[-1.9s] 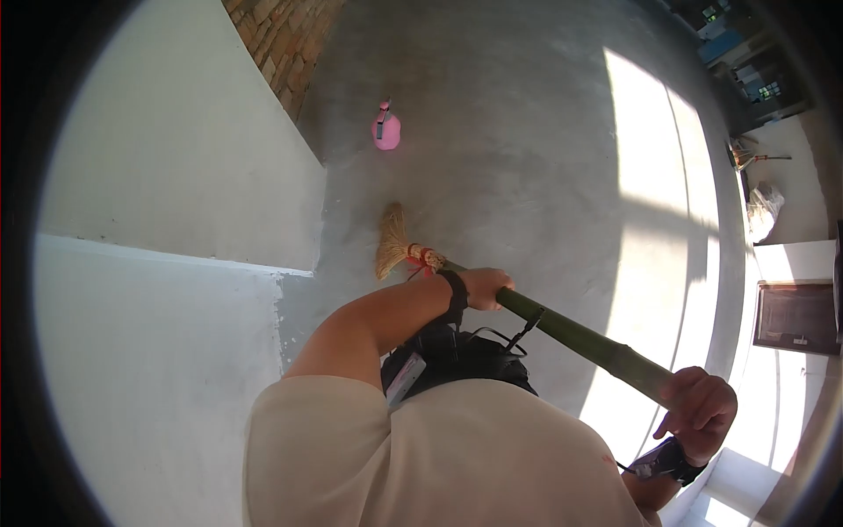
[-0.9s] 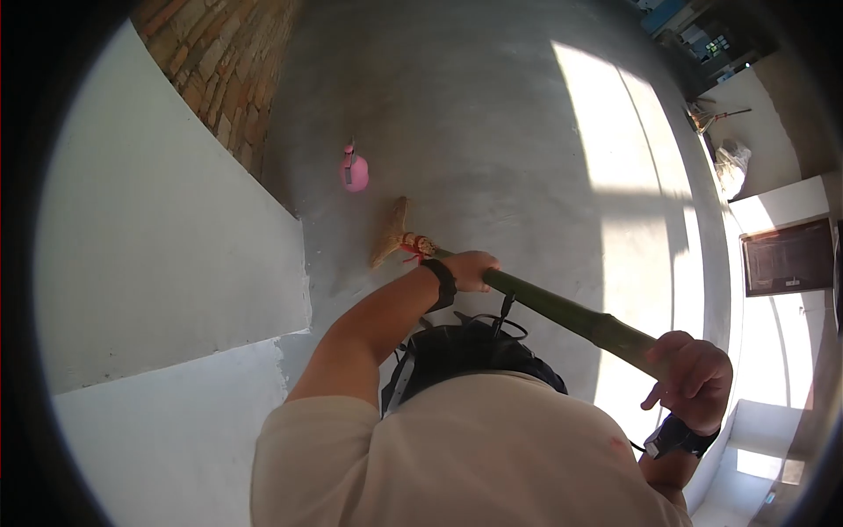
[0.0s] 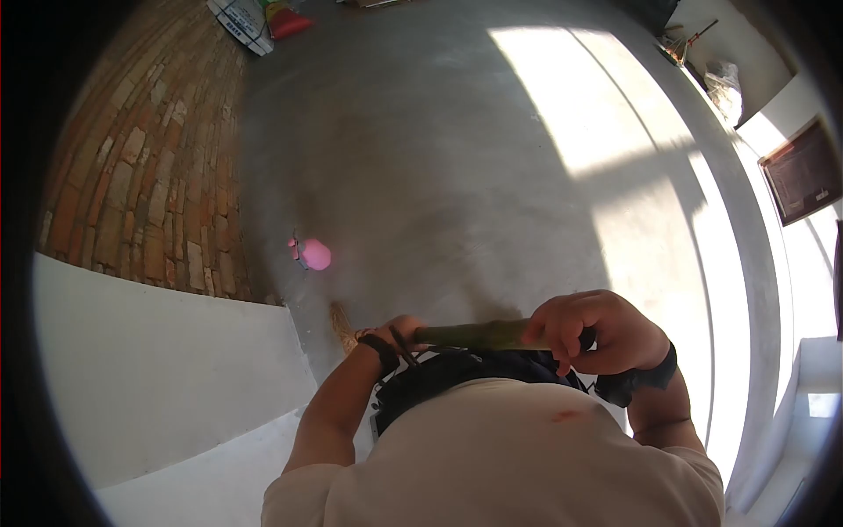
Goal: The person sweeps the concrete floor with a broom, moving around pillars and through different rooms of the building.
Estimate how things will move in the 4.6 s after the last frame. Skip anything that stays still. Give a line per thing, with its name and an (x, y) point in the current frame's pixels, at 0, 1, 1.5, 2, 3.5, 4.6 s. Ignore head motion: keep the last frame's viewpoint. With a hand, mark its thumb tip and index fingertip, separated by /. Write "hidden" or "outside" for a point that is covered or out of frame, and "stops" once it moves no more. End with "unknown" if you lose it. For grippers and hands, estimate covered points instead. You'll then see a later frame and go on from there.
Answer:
straw broom with green bamboo handle: (441, 336) (560, 162) (575, 135) (544, 95) (717, 242) (672, 381)
left hand: (423, 349)/(423, 339) (520, 199)/(523, 196) (563, 166)/(570, 168) (535, 137)/(538, 135) (667, 258)/(672, 260) (628, 373)/(647, 393)
right hand: (567, 371)/(578, 358) (671, 157)/(681, 144) (744, 120)/(742, 132) (639, 51)/(649, 56) (786, 266)/(788, 260) (675, 400)/(681, 410)

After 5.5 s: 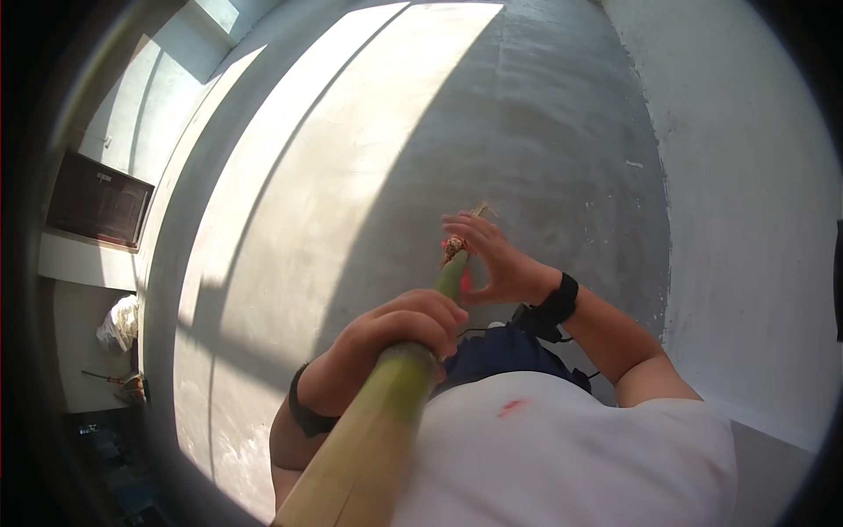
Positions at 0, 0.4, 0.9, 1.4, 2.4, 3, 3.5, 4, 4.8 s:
straw broom with green bamboo handle: (447, 287) (358, 350) (580, 246) (640, 224) (480, 400) (631, 281) (681, 200) (632, 146) (599, 53)
left hand: (448, 380)/(444, 359) (284, 470)/(280, 439) (309, 327)/(488, 299) (623, 223)/(633, 200) outside (590, 360)/(566, 361) (683, 180)/(676, 186) (617, 110)/(604, 103) (589, 8)/(555, 1)
right hand: (465, 299)/(445, 227) (390, 349)/(389, 334) (564, 255)/(566, 246) (629, 239)/(633, 233) (482, 363)/(467, 365) (619, 271)/(614, 266) (666, 216)/(662, 209) (632, 175)/(627, 169) (596, 89)/(588, 84)

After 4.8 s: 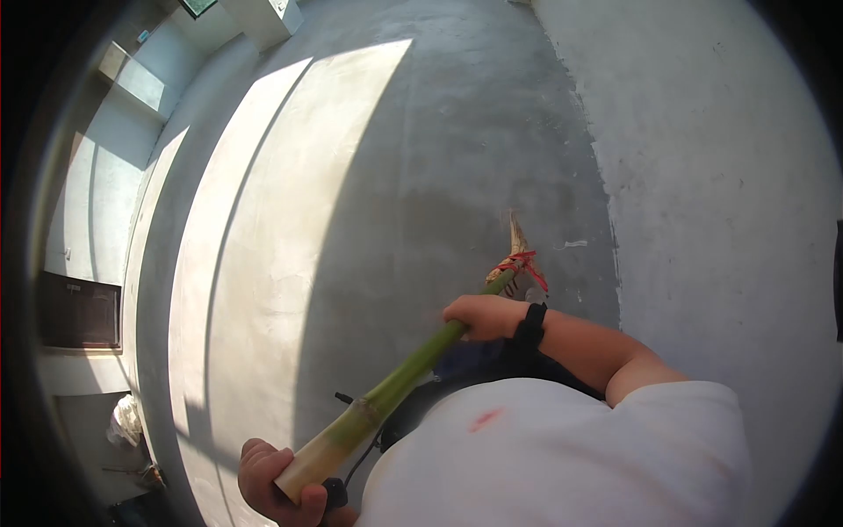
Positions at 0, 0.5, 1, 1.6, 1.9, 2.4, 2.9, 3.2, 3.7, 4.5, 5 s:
straw broom with green bamboo handle: (441, 340) (595, 179) (588, 104) (545, 31) (553, 8) outside outside outside outside outside outside
left hand: (322, 497)/(274, 456) (571, 179)/(543, 158) (554, 32)/(534, 29) outside outside outside outside outside outside outside outside
right hand: (468, 330)/(453, 327) (587, 203)/(578, 197) (580, 154)/(576, 144) (548, 77)/(547, 73) (549, 46)/(549, 43) (542, 24)/(540, 21) outside outside outside outside outside

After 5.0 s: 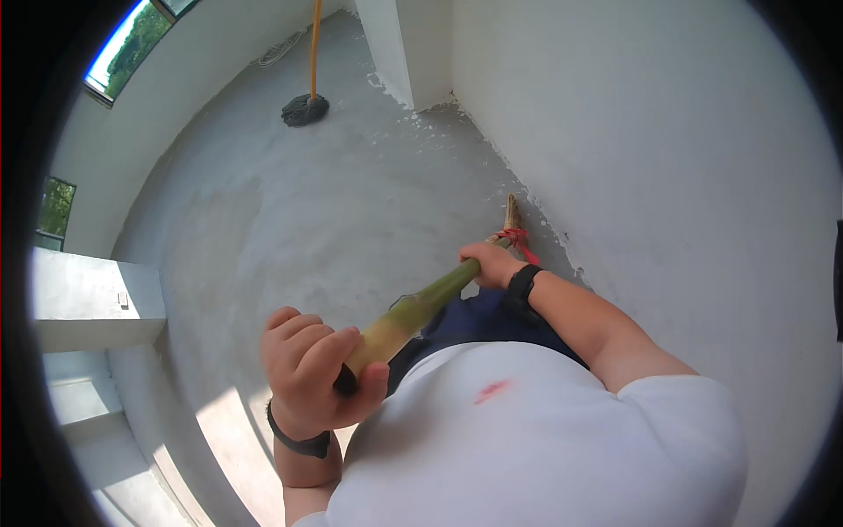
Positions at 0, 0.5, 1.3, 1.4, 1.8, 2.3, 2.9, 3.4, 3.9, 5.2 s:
straw broom with green bamboo handle: (456, 279) (460, 124) (446, 134) (441, 162) (482, 268) (437, 148) (433, 163) (592, 345) (622, 443) outside
left hand: (389, 359)/(357, 342) (420, 94)/(374, 111) (460, 153)/(431, 160) (467, 196)/(434, 207) (581, 412)/(537, 435) (462, 186)/(445, 197) (513, 192)/(482, 219) (753, 371)/(734, 400) (711, 478)/(714, 490) outside
right hand: (474, 271)/(465, 266) (466, 163)/(459, 159) (449, 147)/(442, 148) (446, 176)/(439, 177) (475, 251)/(462, 257) (439, 149)/(433, 153) (446, 181)/(437, 184) (549, 327)/(546, 336) (577, 405)/(574, 411) (639, 507)/(638, 509)

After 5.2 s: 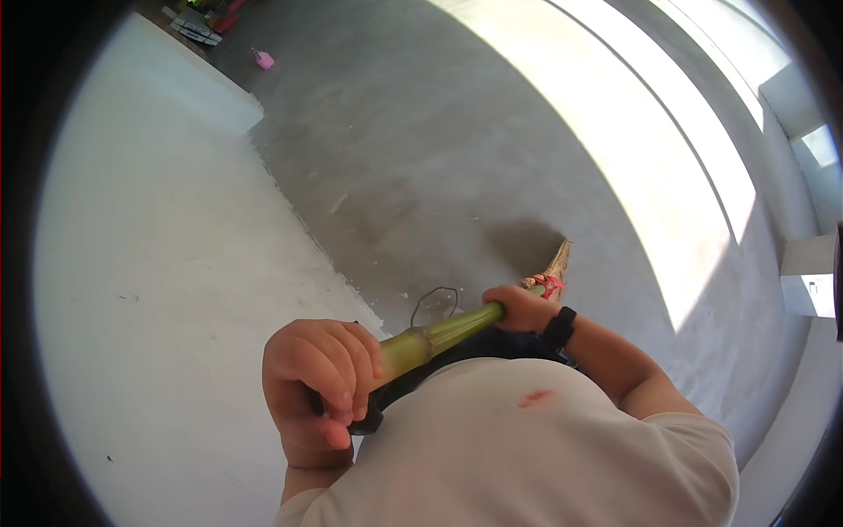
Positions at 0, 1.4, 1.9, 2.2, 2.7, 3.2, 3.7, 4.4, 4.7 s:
straw broom with green bamboo handle: (477, 319) (250, 94) (225, 73) (224, 51) (205, 66) (227, 38) (217, 31) (234, 4) (232, 11)
left hand: (343, 465)/(338, 418) (161, 99)/(166, 91) (164, 66)/(166, 64) (172, 50)/(174, 46) (158, 69)/(159, 67) (184, 35)/(186, 34) (179, 33)/(181, 32) (200, 4)/(201, 3) (203, 8)/(205, 7)
right hand: (489, 318)/(486, 311) (294, 130)/(293, 126) (261, 103)/(261, 101) (247, 77)/(246, 75) (228, 86)/(228, 85) (245, 61)/(247, 60) (240, 46)/(241, 43) (248, 20)/(248, 18) (247, 25)/(248, 25)

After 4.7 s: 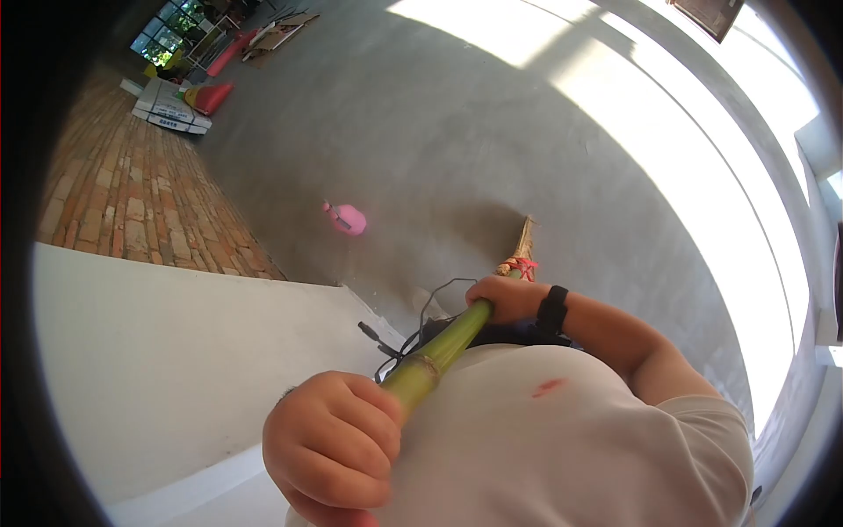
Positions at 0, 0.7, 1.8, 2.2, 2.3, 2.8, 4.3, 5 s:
straw broom with green bamboo handle: (468, 324) (294, 223) (304, 54) (259, 56) (252, 54) (255, 40) (237, 30) (236, 24)
left hand: outside/(387, 502) (173, 270)/(175, 258) (226, 42)/(227, 41) (206, 50)/(207, 48) (201, 51)/(202, 49) (215, 30)/(214, 32) (206, 24)/(207, 22) (216, 16)/(217, 13)
right hand: (480, 317)/(475, 310) (367, 240)/(359, 235) (342, 88)/(339, 90) (294, 78)/(289, 80) (284, 75)/(280, 76) (284, 59)/(282, 60) (250, 47)/(248, 47) (243, 41)/(242, 41)

